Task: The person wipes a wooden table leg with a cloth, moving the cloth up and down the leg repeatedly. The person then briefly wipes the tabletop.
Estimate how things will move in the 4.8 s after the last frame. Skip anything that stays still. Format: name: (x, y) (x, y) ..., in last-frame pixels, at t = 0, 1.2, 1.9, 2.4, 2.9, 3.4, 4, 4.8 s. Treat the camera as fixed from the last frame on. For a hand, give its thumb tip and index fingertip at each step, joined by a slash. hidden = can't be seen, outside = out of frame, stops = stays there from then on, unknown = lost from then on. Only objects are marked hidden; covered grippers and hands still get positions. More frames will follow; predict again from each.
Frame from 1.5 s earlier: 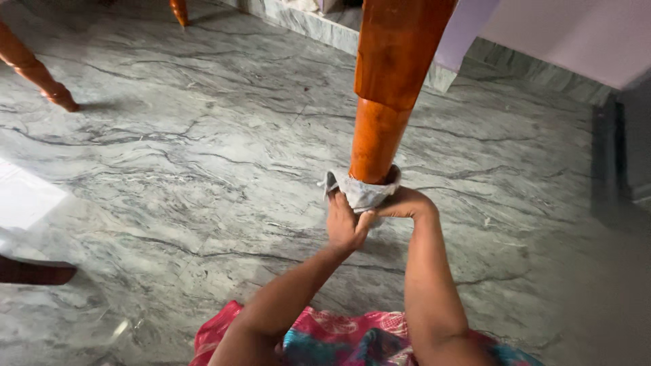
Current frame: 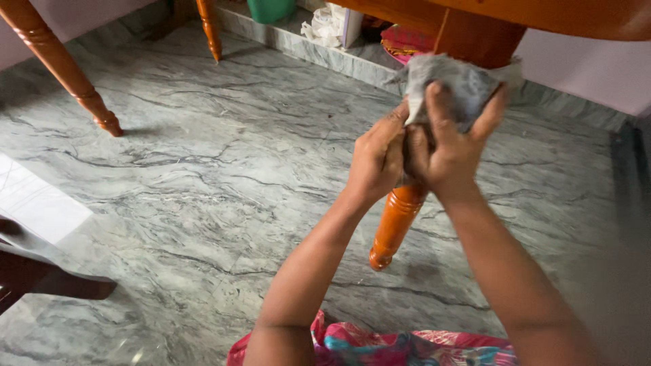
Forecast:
grey-white cloth: (458, 89) (405, 159) (389, 170) (385, 180) (396, 197) (366, 233) (381, 248) (376, 263)
left hand: (400, 129)/(410, 96) (409, 183)/(384, 163) (410, 188)/(390, 156) (406, 190)/(389, 153) (422, 169)/(380, 114) (420, 155)/(381, 119) (414, 175)/(369, 132) (416, 174)/(372, 134)
right hand: (416, 119)/(430, 85) (380, 181)/(439, 149) (372, 190)/(400, 165) (365, 200)/(402, 166) (383, 206)/(413, 187) (361, 244)/(377, 227) (400, 179)/(387, 168) (389, 210)/(373, 203)

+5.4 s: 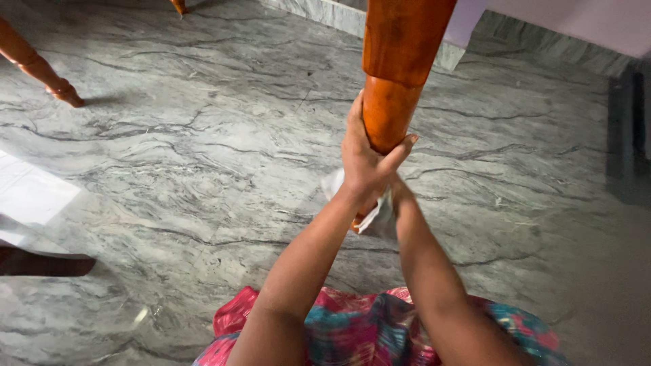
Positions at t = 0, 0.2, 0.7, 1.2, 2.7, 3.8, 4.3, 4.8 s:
grey-white cloth: (370, 211) (365, 246) (366, 226) (370, 218) (395, 117) (370, 183) (361, 210) (360, 196)
left hand: (413, 139)/(363, 90) (417, 141)/(367, 90) (415, 143)/(364, 92) (402, 150)/(357, 83) (354, 119)/(351, 78) (374, 192)/(351, 165) (370, 218)/(356, 200) (377, 202)/(358, 175)
right hand: (396, 139)/(379, 130) (372, 191)/(361, 190) (380, 159)/(364, 155) (363, 195)/(355, 200) (408, 134)/(483, 89) (395, 172)/(385, 166) (362, 188)/(348, 201) (380, 150)/(368, 149)

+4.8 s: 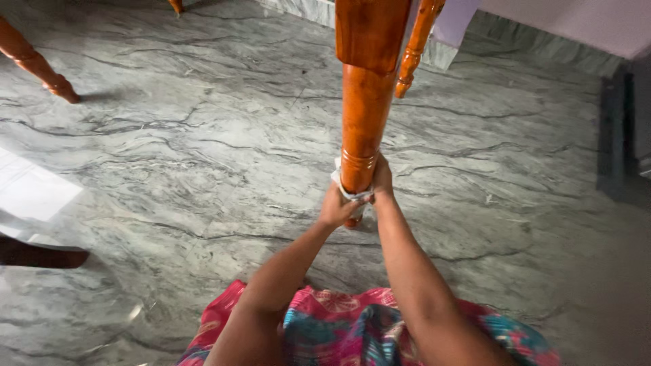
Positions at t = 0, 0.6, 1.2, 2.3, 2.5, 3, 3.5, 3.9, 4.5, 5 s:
grey-white cloth: (353, 194) (353, 120) (369, 156) (377, 133) (385, 132) (494, 55) (490, 12) outside (465, 61) (369, 175)
left hand: (369, 200)/(351, 173) (391, 127)/(363, 91) (341, 130)/(353, 112) (352, 133)/(362, 110) (359, 123)/(352, 103) (420, 106)/(424, 82) (387, 69)/(392, 41) (364, 69)/(379, 20) (387, 74)/(377, 27) (396, 124)/(358, 71)
right hand: (373, 149)/(361, 148) (383, 125)/(392, 100) (363, 159)/(393, 130) (381, 140)/(405, 114) (380, 132)/(410, 115) (534, 33)/(577, 20) outside (387, 34)/outside (383, 69)/(473, 30) (360, 169)/(376, 133)

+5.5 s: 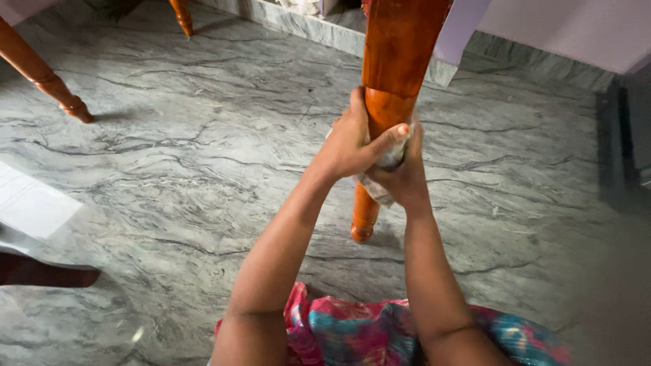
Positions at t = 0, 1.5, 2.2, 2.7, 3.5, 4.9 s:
grey-white cloth: (389, 163) (381, 164) (365, 224) (369, 191) (357, 222) (410, 47)
left hand: (405, 132)/(365, 89) (375, 125)/(377, 103) (384, 112)/(380, 87) (389, 128)/(377, 94) (381, 125)/(370, 94) (389, 111)/(384, 72)
right hand: (366, 167)/(405, 119) (353, 160)/(412, 125) (350, 215)/(372, 203) (355, 175)/(399, 159) (348, 225)/(361, 211) (410, 38)/outside

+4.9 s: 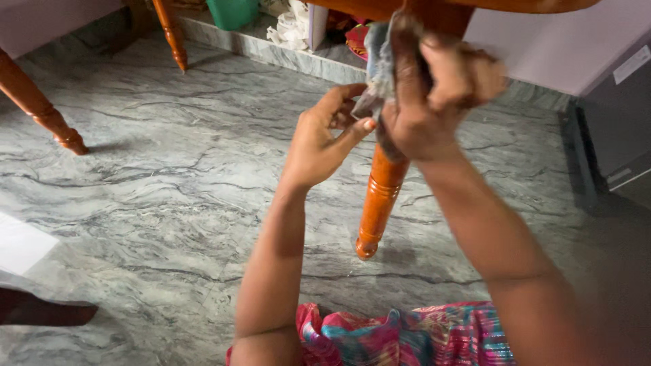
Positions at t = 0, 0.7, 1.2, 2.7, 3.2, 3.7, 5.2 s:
grey-white cloth: (382, 69) (379, 160) (376, 183) (388, 191) (403, 165) (371, 143) (380, 147)
left hand: (369, 122)/(362, 90) (349, 105)/(354, 102) (359, 122)/(359, 110) (380, 125)/(340, 75) (382, 234)/(358, 148) (329, 149)/(337, 119) (381, 166)/(369, 131)
right hand: (381, 62)/(398, 26) (362, 185)/(368, 177) (366, 185)/(362, 171) (395, 169)/(381, 161) (378, 169)/(404, 155) (355, 163)/(416, 146) (390, 160)/(438, 122)

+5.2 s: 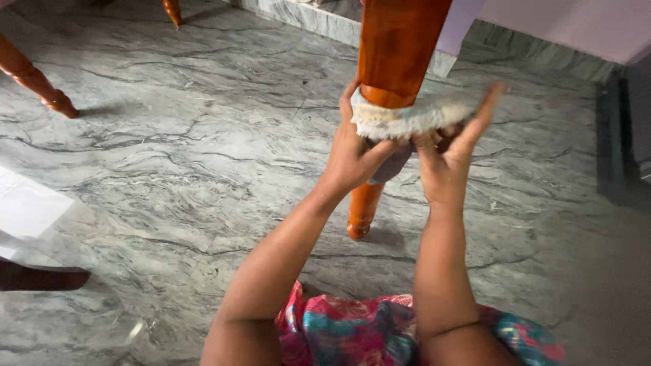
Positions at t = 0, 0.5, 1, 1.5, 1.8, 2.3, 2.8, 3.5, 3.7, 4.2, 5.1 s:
grey-white cloth: (402, 120) (370, 177) (353, 222) (352, 217) (355, 216) (365, 148) (379, 142) (379, 122) (374, 136) (367, 157) (373, 120)
left hand: (401, 142)/(390, 100) (382, 187)/(348, 149) (365, 235)/(343, 202) (358, 201)/(351, 175) (345, 192)/(354, 177) (323, 134)/(331, 110) (356, 152)/(359, 124) (379, 129)/(338, 80) (377, 148)/(342, 102) (376, 176)/(351, 148) (380, 142)/(366, 128)
right hand: (412, 136)/(476, 93) (394, 185)/(387, 171) (357, 224)/(358, 215) (361, 197)/(357, 189) (376, 196)/(379, 193) (408, 137)/(410, 108) (364, 145)/(393, 102) (355, 118)/(420, 84) (359, 137)/(399, 113) (350, 167)/(390, 143) (363, 137)/(423, 102)

